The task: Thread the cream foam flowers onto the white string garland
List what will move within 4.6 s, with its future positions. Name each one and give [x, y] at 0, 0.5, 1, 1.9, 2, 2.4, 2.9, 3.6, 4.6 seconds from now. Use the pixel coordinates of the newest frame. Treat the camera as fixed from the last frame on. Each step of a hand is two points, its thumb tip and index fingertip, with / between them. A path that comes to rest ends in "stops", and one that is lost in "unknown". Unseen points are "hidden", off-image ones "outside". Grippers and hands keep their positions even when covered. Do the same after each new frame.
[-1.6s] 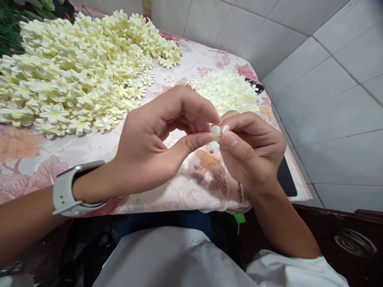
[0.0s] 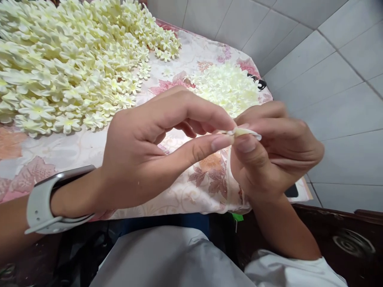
small cream foam flower: [241, 132] [238, 139] [235, 143] hidden hidden hidden hidden hidden hidden
small cream foam flower: hidden hidden hidden hidden hidden hidden hidden [164, 86] [159, 108]
left hand: [233, 138]/[235, 144] [237, 135]/[230, 146] [226, 136]/[225, 152] [132, 106]/[129, 91] [130, 106]/[127, 92] [132, 96]/[129, 79] [143, 92]/[139, 77] [165, 120]/[164, 116] [171, 109]/[158, 106]
right hand: [227, 138]/[244, 132] [239, 134]/[232, 142] [238, 138]/[235, 154] [191, 118]/[187, 125] [169, 118]/[171, 124] [148, 126]/[151, 118] [159, 120]/[158, 126] unknown

